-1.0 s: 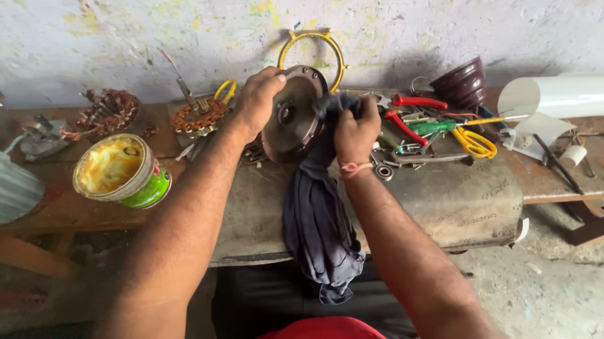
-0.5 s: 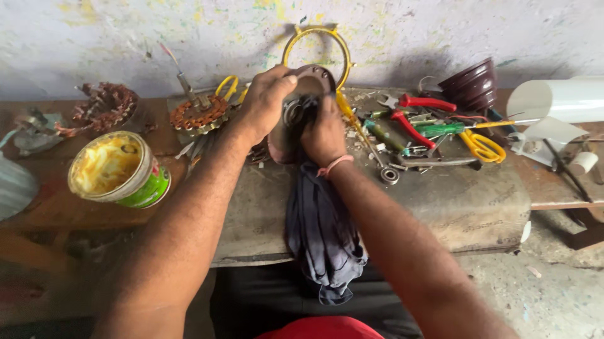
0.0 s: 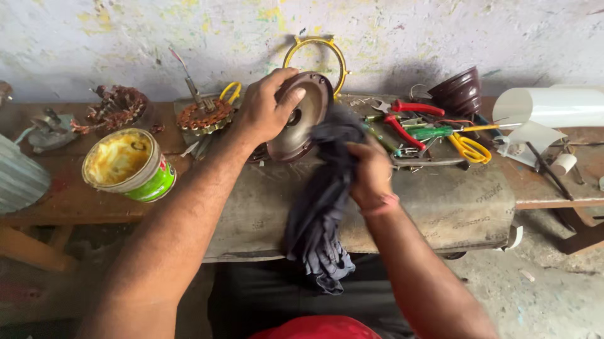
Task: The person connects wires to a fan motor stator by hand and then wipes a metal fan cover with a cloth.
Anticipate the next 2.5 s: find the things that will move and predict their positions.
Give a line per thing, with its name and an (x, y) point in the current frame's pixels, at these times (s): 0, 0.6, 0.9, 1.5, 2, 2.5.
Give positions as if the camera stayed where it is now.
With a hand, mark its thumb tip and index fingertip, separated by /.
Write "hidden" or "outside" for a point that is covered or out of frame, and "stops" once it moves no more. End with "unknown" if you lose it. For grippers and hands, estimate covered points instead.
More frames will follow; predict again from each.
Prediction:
round maroon metal fan cover: (300, 116) (287, 136) (285, 136) (278, 121) (277, 128) (283, 125)
dark grey cloth: (324, 193) (370, 198) (351, 208) (319, 202) (322, 185) (332, 218)
left hand: (301, 94)/(295, 77) (280, 103)/(271, 76) (271, 97)/(272, 98) (265, 109)/(265, 108) (248, 102)/(257, 105) (262, 106)/(266, 108)
right hand: (349, 146)/(344, 127) (422, 139)/(418, 112) (346, 106)/(351, 90) (278, 160)/(278, 142) (265, 185)/(265, 149) (277, 151)/(297, 114)

